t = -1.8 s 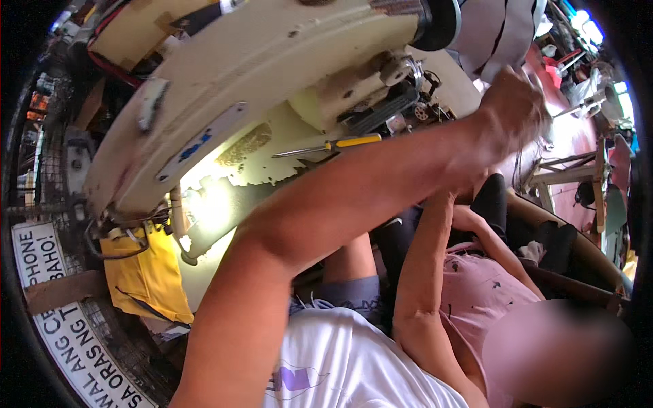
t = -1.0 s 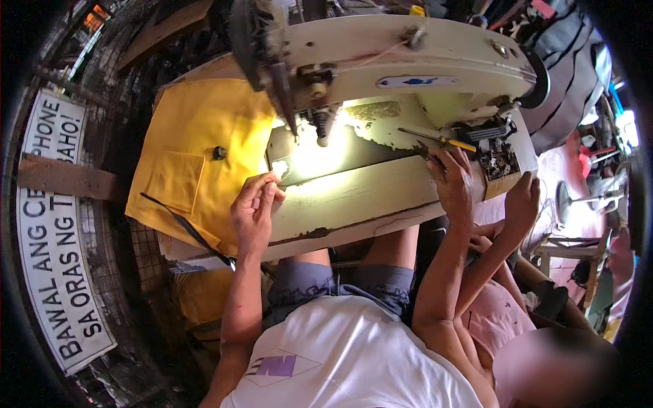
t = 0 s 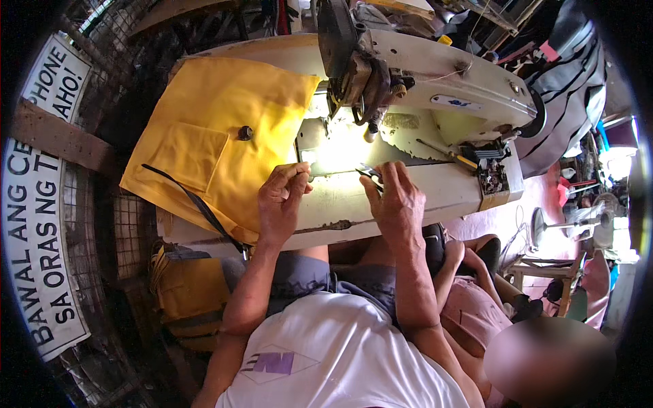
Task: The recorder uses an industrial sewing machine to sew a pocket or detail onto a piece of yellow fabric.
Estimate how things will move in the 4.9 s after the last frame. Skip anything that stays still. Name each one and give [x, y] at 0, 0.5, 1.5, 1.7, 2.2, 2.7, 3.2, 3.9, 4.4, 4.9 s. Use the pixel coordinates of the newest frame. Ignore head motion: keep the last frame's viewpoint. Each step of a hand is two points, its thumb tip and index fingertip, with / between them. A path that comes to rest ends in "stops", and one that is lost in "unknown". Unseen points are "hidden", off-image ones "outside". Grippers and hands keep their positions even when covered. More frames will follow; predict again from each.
purple thread snips: [369, 177] [378, 177] [422, 172] stops
round metal bobbin case: [245, 133] [245, 133] [246, 134] [251, 129] [332, 158] [326, 171] [325, 170] [327, 175] [334, 184] [334, 182]
small bobbin of yellow thread: hidden hidden [368, 158] [366, 155] [346, 163] [331, 175] hidden hidden hidden hidden
left hand: [306, 177]/[308, 166] [304, 177]/[307, 167] [255, 133]/[240, 114] [254, 135]/[251, 119] [336, 160]/[340, 149] [322, 176]/[323, 159] [326, 174]/[327, 160] [327, 175]/[330, 165] [333, 187]/[319, 150] [331, 182]/[329, 153]
right hand: [362, 180]/[377, 175] [370, 170]/[379, 169] [361, 163]/[367, 157] [363, 162]/[368, 153] [351, 171]/[351, 164] [338, 185]/[340, 178] [342, 179]/[343, 178] [364, 165]/[367, 161] [352, 169]/[354, 164] [380, 158]/[385, 156]

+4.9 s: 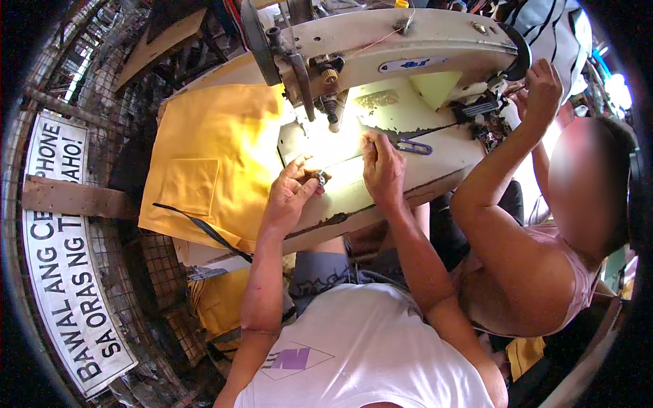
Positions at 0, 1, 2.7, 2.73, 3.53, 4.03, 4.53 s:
left hand: [318, 179]/[311, 152] [297, 256]/[290, 251] [297, 249]/[296, 245] [297, 249]/[296, 245] [288, 260]/[283, 255] [294, 253]/[286, 246] [323, 274]/[322, 259]
right hand: [361, 143]/[366, 139] [381, 165]/[383, 162] [363, 168]/[367, 163] [363, 168]/[367, 163] [363, 170]/[365, 166] [360, 167]/[363, 164] [351, 124]/[353, 114]

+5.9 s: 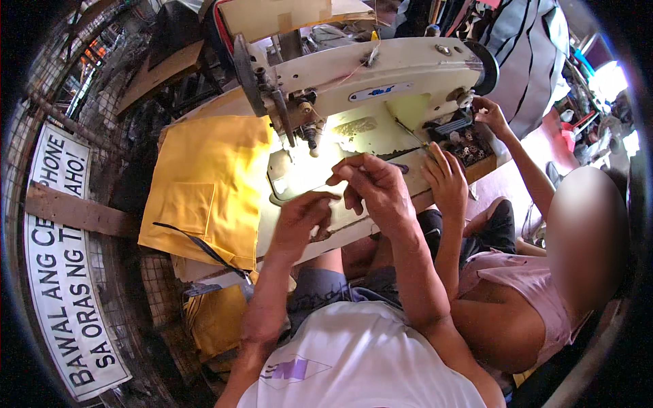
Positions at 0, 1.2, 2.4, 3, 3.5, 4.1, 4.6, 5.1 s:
left hand: [328, 203]/[334, 197] [288, 168]/[291, 168] [301, 162]/[311, 163] [286, 171]/[293, 169] [293, 150]/[301, 157] [252, 195]/[251, 195] [214, 212]/[215, 208] [269, 180]/[264, 166]
right hand: [345, 168]/[337, 171] [353, 113]/[346, 107] [325, 114]/[316, 111] [348, 108]/[341, 106] [371, 114]/[363, 110] outside [447, 15]/[449, 9] [362, 177]/[362, 168]

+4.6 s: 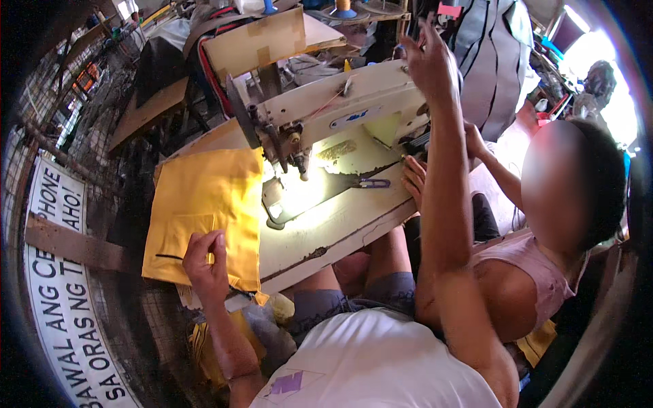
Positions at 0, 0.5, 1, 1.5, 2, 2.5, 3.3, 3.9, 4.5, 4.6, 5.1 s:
thin yellow needle thread: [322, 106] [324, 105] [322, 107] [320, 107] hidden hidden [316, 116] [321, 110] [325, 105] [322, 107] [321, 122]
left hand: [219, 237]/[219, 233] [266, 205]/[260, 193] [289, 180]/[281, 174] [234, 236]/[231, 232] [212, 253]/[211, 248] [262, 255]/[270, 243] [190, 314]/[189, 306] [191, 345]/[191, 340] [263, 253]/[259, 247] [255, 225]/[259, 217] [269, 189]/[269, 183]
right hand: [408, 39]/[410, 32] [349, 195]/[347, 187] [348, 197]/[346, 191] [318, 216]/[313, 202] [258, 260]/[246, 249] [264, 303]/[246, 298] [230, 293]/[223, 290] [215, 344]/[207, 338] [376, 311]/[376, 305] [388, 289]/[388, 281] [306, 189]/[310, 176]

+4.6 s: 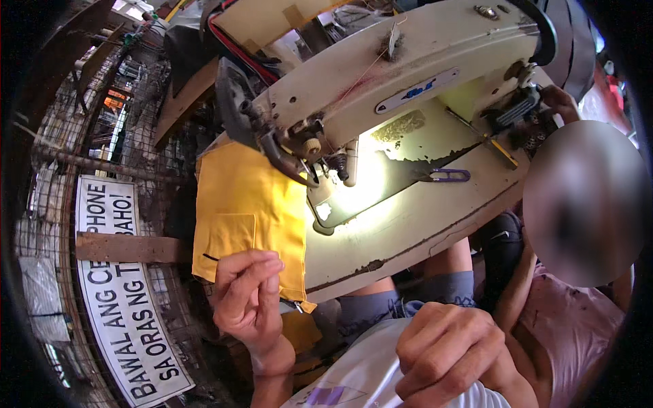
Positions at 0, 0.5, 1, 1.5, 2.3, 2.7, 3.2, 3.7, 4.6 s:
thin yellow needle thread: [357, 81] [366, 97] [367, 96] [367, 98] hidden hidden hidden hidden [373, 72]
left hand: [272, 272]/[273, 263] [301, 202]/[301, 192] [304, 197]/[304, 185] [302, 196]/[302, 183] [293, 192]/[298, 187] [227, 202]/[239, 204] [260, 246]/[264, 246] [322, 292]/[326, 289] [294, 192]/[301, 188]
right hand: outside/[408, 406] [345, 209]/[349, 193] [345, 199]/[348, 182] [333, 197]/[341, 178] [325, 200]/[329, 183] [323, 193]/[330, 185] [317, 198]/[325, 190] [313, 233]/[309, 214] [355, 198]/[356, 198]

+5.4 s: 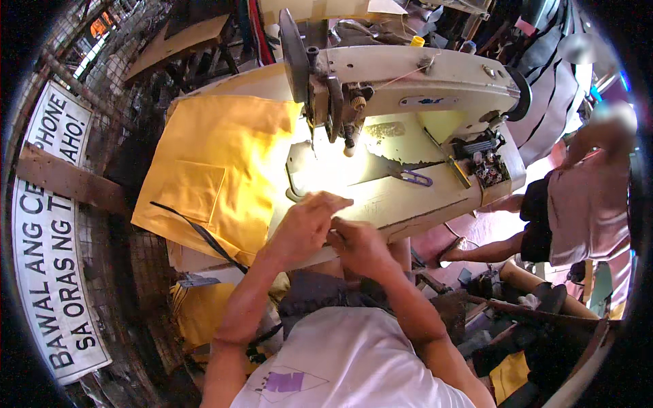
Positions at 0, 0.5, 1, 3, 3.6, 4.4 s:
thin yellow needle thread: [398, 79] [378, 67] hidden hidden hidden hidden
left hand: [328, 213]/[344, 199] [337, 210]/[338, 204] [321, 209]/[321, 207] [318, 153]/[316, 146] [316, 151]/[316, 145] [315, 152]/[312, 150]
right hand: [331, 235]/[330, 229] [353, 207]/[356, 202] [519, 92]/[519, 88] [410, 176]/[413, 165] stops

